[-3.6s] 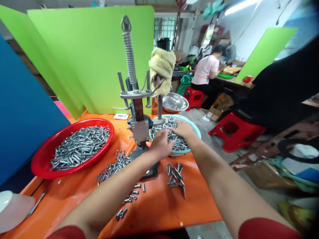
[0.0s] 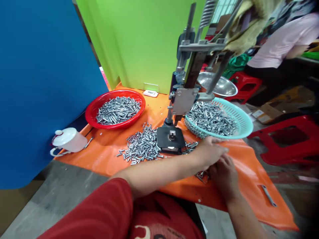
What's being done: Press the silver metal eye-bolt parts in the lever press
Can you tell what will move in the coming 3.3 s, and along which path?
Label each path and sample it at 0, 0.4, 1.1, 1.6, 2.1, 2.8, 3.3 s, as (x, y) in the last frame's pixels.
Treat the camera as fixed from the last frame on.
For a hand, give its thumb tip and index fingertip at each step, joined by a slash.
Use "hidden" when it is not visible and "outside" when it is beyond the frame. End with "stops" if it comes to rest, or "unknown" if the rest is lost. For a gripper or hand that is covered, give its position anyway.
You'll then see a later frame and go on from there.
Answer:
handful of silver metal pins: (207, 166) (188, 151) stops
silver metal eye-bolt part: hidden (142, 149) (165, 154) (171, 141) (171, 133) stops
right hand: (210, 161)/(210, 159) (185, 161)/(183, 158) (169, 157)/(170, 155) (175, 142)/(173, 140) (175, 134)/(175, 134) (180, 138)/(179, 137) (185, 146)/(185, 145)

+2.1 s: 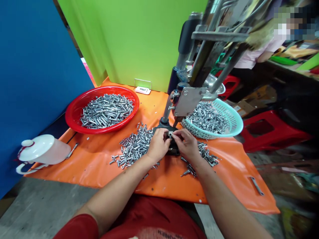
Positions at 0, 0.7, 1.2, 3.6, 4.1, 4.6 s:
press lever with yellow cloth-wrapped handle: (266, 28) (266, 28) (266, 28) (210, 138) (182, 129) (243, 42)
silver metal eye-bolt part: (169, 135) (169, 134) (170, 134) (169, 133) (170, 132) (159, 127)
left hand: (169, 138)/(170, 132) (168, 137)/(170, 133) (172, 138)/(172, 130) (169, 138)/(167, 125) (174, 132)/(173, 133) (162, 125)/(161, 125)
right hand: (174, 136)/(173, 136) (179, 140)/(178, 139) (185, 148)/(185, 146) (213, 135)/(215, 129) (194, 135)/(194, 132) (282, 53)/(222, 86)

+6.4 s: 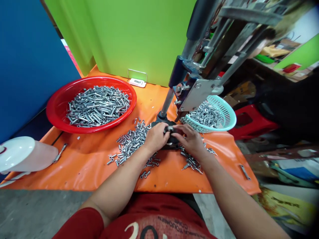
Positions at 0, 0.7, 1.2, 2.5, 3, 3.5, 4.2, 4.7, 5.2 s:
press lever with yellow cloth-wrapped handle: (287, 20) (287, 20) (287, 20) hidden hidden (245, 138) (276, 59) (300, 1) (300, 1)
silver metal eye-bolt part: (169, 129) (175, 141) (170, 130) (171, 127) (171, 128) (170, 129) (168, 130) (164, 127) (167, 129)
left hand: (168, 131)/(170, 126) (179, 143)/(181, 140) (173, 131)/(172, 128) (174, 128)/(174, 129) (174, 129)/(173, 128) (170, 132)/(170, 128) (176, 127)/(172, 133) (170, 123)/(165, 126) (171, 125)/(167, 127)
right hand: (175, 135)/(173, 129) (187, 160)/(185, 159) (179, 129)/(179, 127) unknown

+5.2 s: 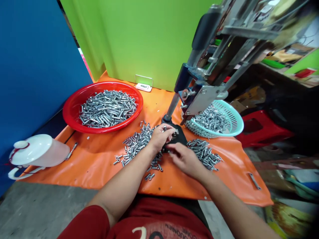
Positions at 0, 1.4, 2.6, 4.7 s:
left hand: (176, 128)/(172, 130) (173, 134)/(174, 129) (177, 133)/(176, 129) (176, 135)/(173, 131)
right hand: (172, 152)/(167, 147) (180, 132)/(177, 129) (179, 128)/(179, 127) unknown

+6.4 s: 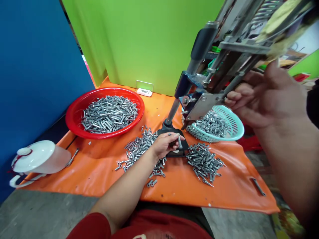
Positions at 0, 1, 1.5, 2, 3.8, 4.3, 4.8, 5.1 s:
press lever with yellow cloth-wrapped handle: hidden (282, 30) (282, 30) (282, 30) (282, 30) (259, 93) (237, 152) (209, 146)
silver metal eye-bolt part: (179, 141) (181, 141) (181, 142) (181, 143) (175, 135) stops
left hand: (179, 135)/(183, 139) (180, 134)/(179, 138) (180, 135)/(177, 139) (178, 132)/(178, 139) (174, 140)/(175, 134) stops

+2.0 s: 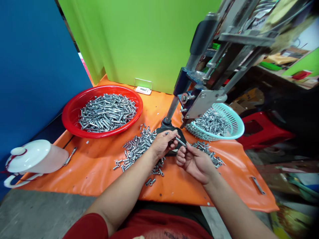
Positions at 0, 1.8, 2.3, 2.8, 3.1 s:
press lever with yellow cloth-wrapped handle: (283, 21) (283, 21) (260, 89) (238, 151) (208, 145)
silver metal eye-bolt part: (180, 141) (174, 134) stops
left hand: (177, 130)/(177, 137) (173, 139)/(174, 132) stops
right hand: (186, 144)/(185, 152) (178, 136)/(175, 133) unknown

